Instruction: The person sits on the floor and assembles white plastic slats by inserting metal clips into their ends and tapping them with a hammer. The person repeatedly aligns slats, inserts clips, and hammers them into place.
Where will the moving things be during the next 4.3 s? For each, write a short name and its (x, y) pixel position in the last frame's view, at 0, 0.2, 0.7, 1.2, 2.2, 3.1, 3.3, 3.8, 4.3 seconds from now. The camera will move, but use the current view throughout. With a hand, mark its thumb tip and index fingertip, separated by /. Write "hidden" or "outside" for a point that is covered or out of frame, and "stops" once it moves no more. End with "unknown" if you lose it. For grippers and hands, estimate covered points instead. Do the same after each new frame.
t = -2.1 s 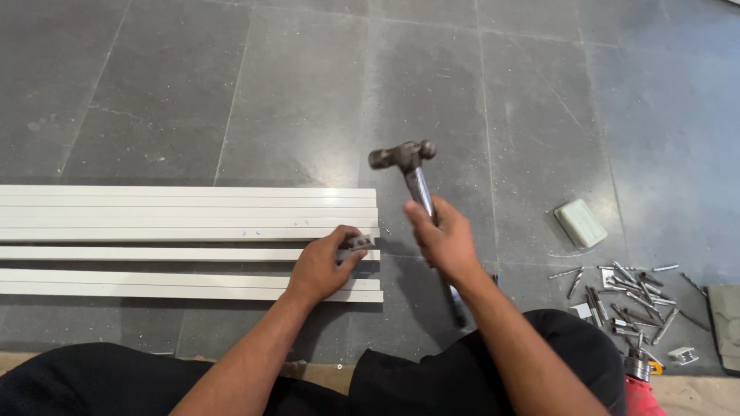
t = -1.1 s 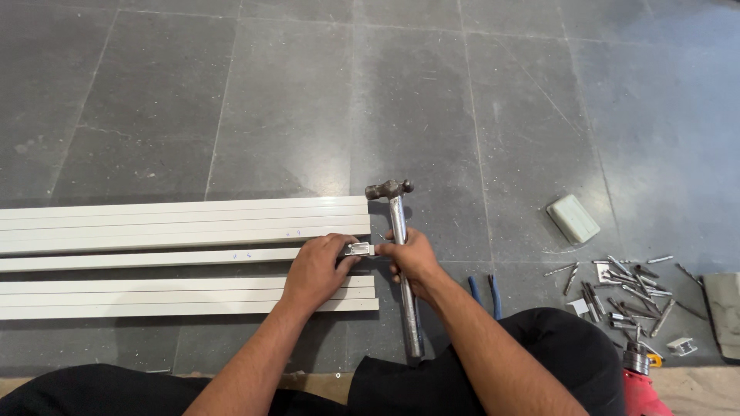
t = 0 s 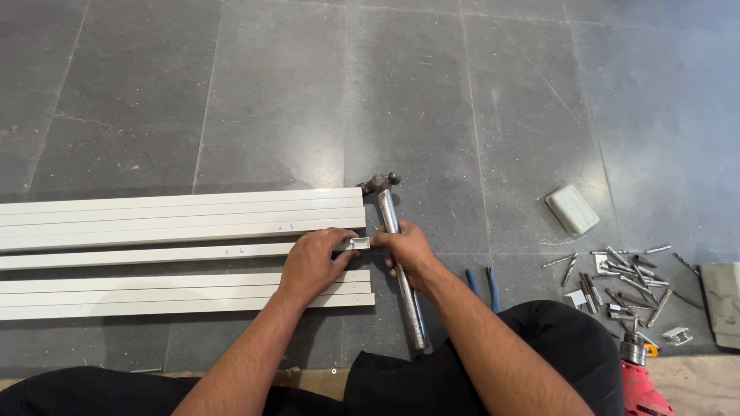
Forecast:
ball-peen hammer: (393, 236) (393, 236) (391, 236) (390, 237) (395, 208) (390, 228) stops
white plastic slat: (185, 231) (185, 231) (185, 231) (185, 231) (185, 231) (166, 244) (175, 244) stops
left hand: (357, 255)/(353, 238) (356, 256)/(350, 238) (353, 256)/(349, 235) (355, 255)/(349, 238) (354, 252)/(349, 235) (346, 244)/(341, 227) (350, 246)/(349, 229) stops
right hand: (372, 241)/(381, 235) (365, 239)/(377, 239) (351, 239)/(376, 240) (357, 227)/(374, 240) (383, 217)/(396, 224) (365, 238)/(379, 229) (369, 237)/(378, 230) (370, 230)/(377, 229) (353, 232)/(373, 236)

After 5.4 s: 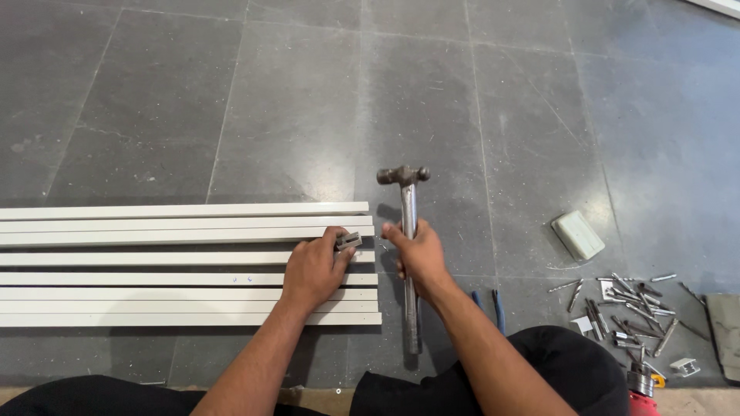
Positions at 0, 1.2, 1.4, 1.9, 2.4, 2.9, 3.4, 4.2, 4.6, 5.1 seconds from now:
ball-peen hammer: (409, 231) (396, 236) (396, 236) (390, 236) (411, 212) (408, 224) (398, 224) (398, 227) (395, 226) (412, 202)
small metal clip: (349, 240) (360, 243) (361, 243) (352, 243) (362, 244) (359, 240) (348, 233) (365, 230) stops
white plastic slat: (187, 235) (186, 245) (187, 246) (184, 245) (188, 247) (186, 244) (202, 254) stops
white plastic slat: (187, 223) (187, 223) (187, 223) (187, 223) (187, 223) (187, 223) (187, 223) (200, 232) stops
left hand: (353, 248)/(343, 235) (359, 255)/(357, 238) (360, 255)/(356, 239) (359, 256)/(356, 239) (361, 257)/(358, 241) (361, 250)/(357, 234) (351, 244)/(341, 232) (364, 244)/(360, 226) stops
right hand: (385, 224)/(398, 229) (379, 244)/(385, 236) (378, 243)/(384, 237) (358, 242)/(381, 245) (401, 214)/(409, 233) (398, 233)/(409, 243) (372, 226)/(386, 229) (378, 233)/(385, 228) (366, 226)/(383, 231) (404, 208)/(412, 226)

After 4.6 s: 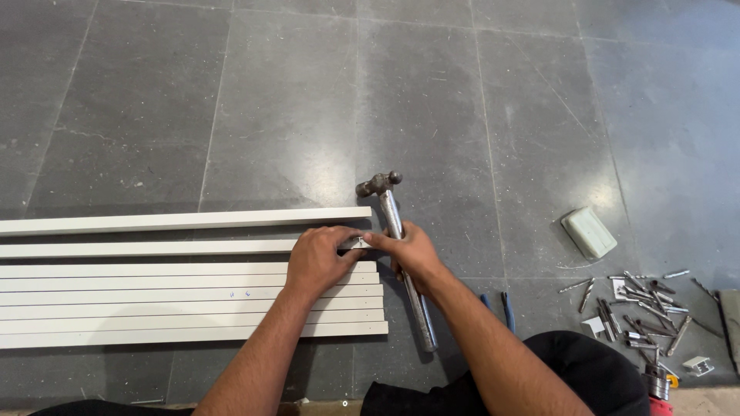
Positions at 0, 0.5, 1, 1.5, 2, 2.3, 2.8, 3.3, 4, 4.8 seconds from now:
ball-peen hammer: (398, 236) (416, 212) (420, 219) (416, 230) (413, 227) (410, 227) (409, 227) (408, 226) (422, 242) (462, 246)
small metal clip: (360, 242) (365, 241) (363, 239) (336, 216) (366, 225) (376, 225) (375, 225) (377, 225) (372, 225) (398, 220)
white plastic slat: (185, 220) (185, 220) (185, 220) (186, 221) (197, 229) (197, 229) (201, 228) (201, 228) (203, 228) (184, 239)
left hand: (364, 257)/(356, 237) (363, 255)/(358, 237) (365, 250)/(358, 232) (346, 228)/(337, 210) (362, 235)/(361, 218) (373, 237)/(369, 221) (375, 238)/(369, 220) (376, 238)/(368, 221) (377, 235)/(369, 219) (392, 230)/(387, 203)
right hand: (366, 237)/(385, 240) (408, 220)/(416, 238) (410, 227)/(422, 249) (406, 210)/(403, 231) (397, 215)/(398, 228) (396, 234)/(396, 227) (388, 217)/(395, 228) (389, 209)/(393, 228) (415, 251)/(435, 254) (392, 221)/(402, 203)

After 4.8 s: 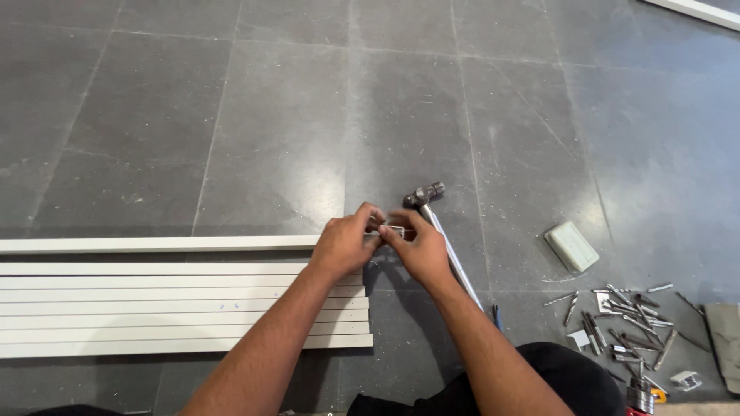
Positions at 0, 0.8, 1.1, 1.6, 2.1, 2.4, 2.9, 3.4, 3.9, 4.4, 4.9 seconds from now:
small metal clip: (391, 231) (412, 244) stops
pair of white slats: (187, 341) (187, 341) (109, 322) (78, 325) (3, 350) outside (18, 358) outside (336, 337) (156, 382) (110, 405)
white plastic slat: (187, 320) (187, 320) (77, 328) outside stops
white plastic slat: (187, 306) (187, 306) (82, 313) outside stops
white plastic slat: (185, 294) (185, 294) (82, 303) outside stops
white plastic slat: (185, 282) (185, 282) (86, 291) hidden hidden hidden hidden hidden hidden hidden hidden
white plastic slat: (185, 269) (185, 269) (90, 276) hidden hidden hidden hidden hidden hidden hidden hidden
white plastic slat: (191, 244) (93, 289) (18, 321) outside stops
left hand: (385, 240)/(380, 214) (288, 272)/(266, 239) (293, 289)/(267, 226) (179, 245)/(132, 237) (134, 306)/(115, 331) (135, 304)/(123, 340) (110, 299)/(113, 294) (93, 244)/(49, 173) (166, 340)/(183, 304) (201, 347)/(213, 301) (216, 347)/(221, 318)
right hand: (384, 231)/(394, 214) (314, 349)/(306, 276) (316, 330)/(308, 263) (327, 319)/(332, 284) (327, 323)/(331, 290) (329, 324)/(327, 296) (323, 337)/(325, 310) (362, 260)/(348, 234) (648, 258)/(608, 248) (498, 262)/(482, 264) (372, 283)/(385, 265)

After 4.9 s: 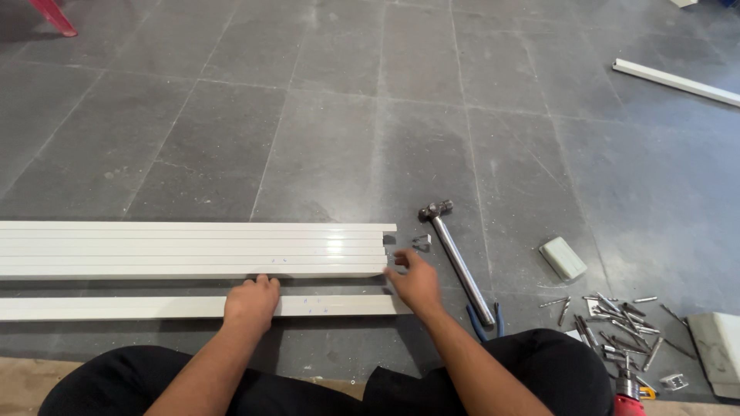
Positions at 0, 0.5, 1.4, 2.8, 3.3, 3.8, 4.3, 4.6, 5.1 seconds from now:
white plastic slat: (194, 269) (182, 264) (155, 166) (228, 271) (205, 272) (212, 268) stops
white plastic slat: (194, 260) (183, 253) (169, 157) (228, 261) (205, 262) (214, 254) stops
white plastic slat: (194, 251) (194, 251) (194, 251) (194, 251) (194, 251) (166, 230) (98, 144) (297, 106) (333, 218)
white plastic slat: (194, 243) (194, 243) (194, 243) (194, 243) (194, 243) (163, 217) (113, 130) (284, 88) (334, 209)
left hand: (260, 314)/(266, 291) (202, 251)/(198, 271) (166, 152)/(142, 123) (283, 291)/(287, 263) (278, 281)/(283, 265) (174, 224)/(187, 231) (138, 125)/(114, 104) (271, 200)/(282, 154) (258, 257)/(277, 231)
right hand: (389, 270)/(401, 257) (389, 264)/(396, 261) (425, 218)/(442, 205) (419, 259)/(414, 264) (382, 249)/(391, 248) (380, 248)/(386, 248) (404, 187)/(414, 173) (572, 112)/(520, 70) (513, 219)/(497, 212)

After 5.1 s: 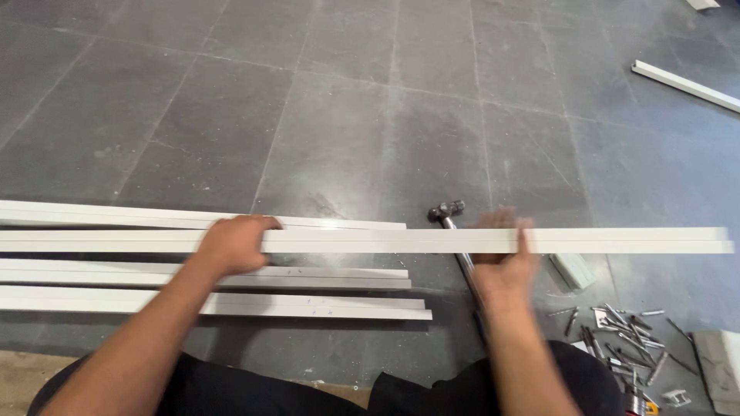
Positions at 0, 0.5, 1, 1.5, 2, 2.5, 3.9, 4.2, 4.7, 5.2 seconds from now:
pair of white slats: (215, 304) (215, 304) (215, 304) (215, 304) (215, 304) (215, 304) (215, 304) (245, 270) (237, 272) (238, 269)
white plastic slat: (225, 281) (225, 281) (225, 281) (225, 281) (225, 281) (225, 281) (225, 281) (242, 262) (236, 261) (234, 258)
white plastic slat: (266, 272) (266, 272) (266, 272) (266, 272) (266, 272) (266, 272) (266, 272) (230, 267) (225, 263) (223, 259)
white plastic slat: (364, 246) (228, 253) (217, 240) (178, 247) (178, 247) (178, 247) (178, 247) (254, 228) (267, 212) (262, 215)
white plastic slat: (364, 235) (223, 242) (217, 230) (178, 237) (178, 237) (178, 237) (178, 237) (255, 219) (269, 204) (263, 206)
white plastic slat: (197, 222) (197, 222) (197, 222) (190, 197) (115, 162) (432, 181) (247, 216) (253, 214) (256, 206) (250, 210)
white plastic slat: (202, 215) (202, 215) (202, 215) (191, 174) (96, 127) (431, 163) (262, 191) (270, 188) stops
left hand: (257, 258)/(277, 229) (268, 274)/(268, 245) (273, 257)/(284, 241) (207, 207)/(207, 218) (117, 156)/(34, 119) (289, 213)/(315, 176) (334, 239)/(321, 224) (331, 235)/(318, 223) (319, 315)/(333, 233) (309, 309)/(333, 242)
right hand: (527, 229)/(510, 220) (421, 243)/(412, 238) (405, 223)/(408, 212) (366, 222)/(361, 196) (301, 264)/(309, 231) (720, 192)/(634, 132) (447, 264)/(437, 262) (416, 253)/(420, 249) (421, 233)/(419, 225) (421, 233)/(415, 226)

